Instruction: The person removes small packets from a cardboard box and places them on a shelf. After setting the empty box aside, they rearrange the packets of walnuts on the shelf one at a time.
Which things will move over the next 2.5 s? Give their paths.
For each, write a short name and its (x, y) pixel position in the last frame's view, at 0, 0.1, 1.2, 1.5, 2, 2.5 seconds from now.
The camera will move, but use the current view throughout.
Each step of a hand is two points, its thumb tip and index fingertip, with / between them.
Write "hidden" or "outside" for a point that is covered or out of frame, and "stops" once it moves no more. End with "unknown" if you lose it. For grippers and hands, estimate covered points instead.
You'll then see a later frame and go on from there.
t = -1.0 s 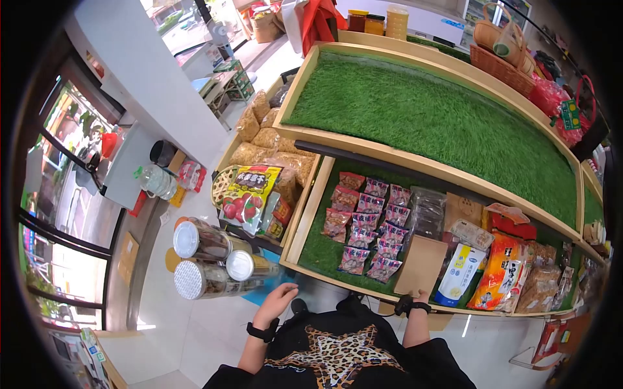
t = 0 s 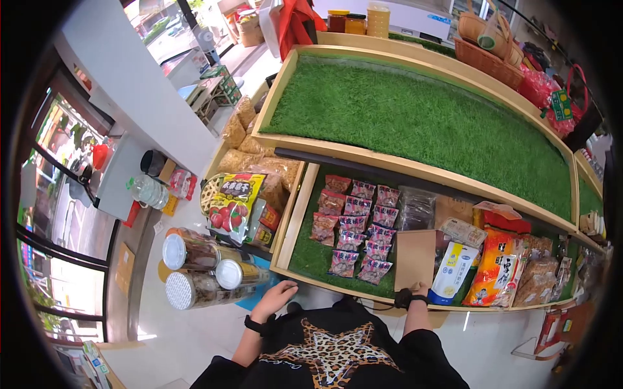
brown cardboard box: (416, 259) (415, 259) (363, 176) (366, 162) (360, 160) (348, 162)
left hand: (296, 290)/(295, 285) (293, 289)/(292, 285) (283, 316)/(282, 314) (290, 340)/(290, 339) (289, 337)/(290, 336) (284, 337)/(283, 336)
right hand: (421, 279)/(415, 280) (420, 278)/(417, 278) (395, 186)/(396, 172) (391, 171)/(392, 159) (377, 167)/(382, 169) (369, 173)/(373, 167)

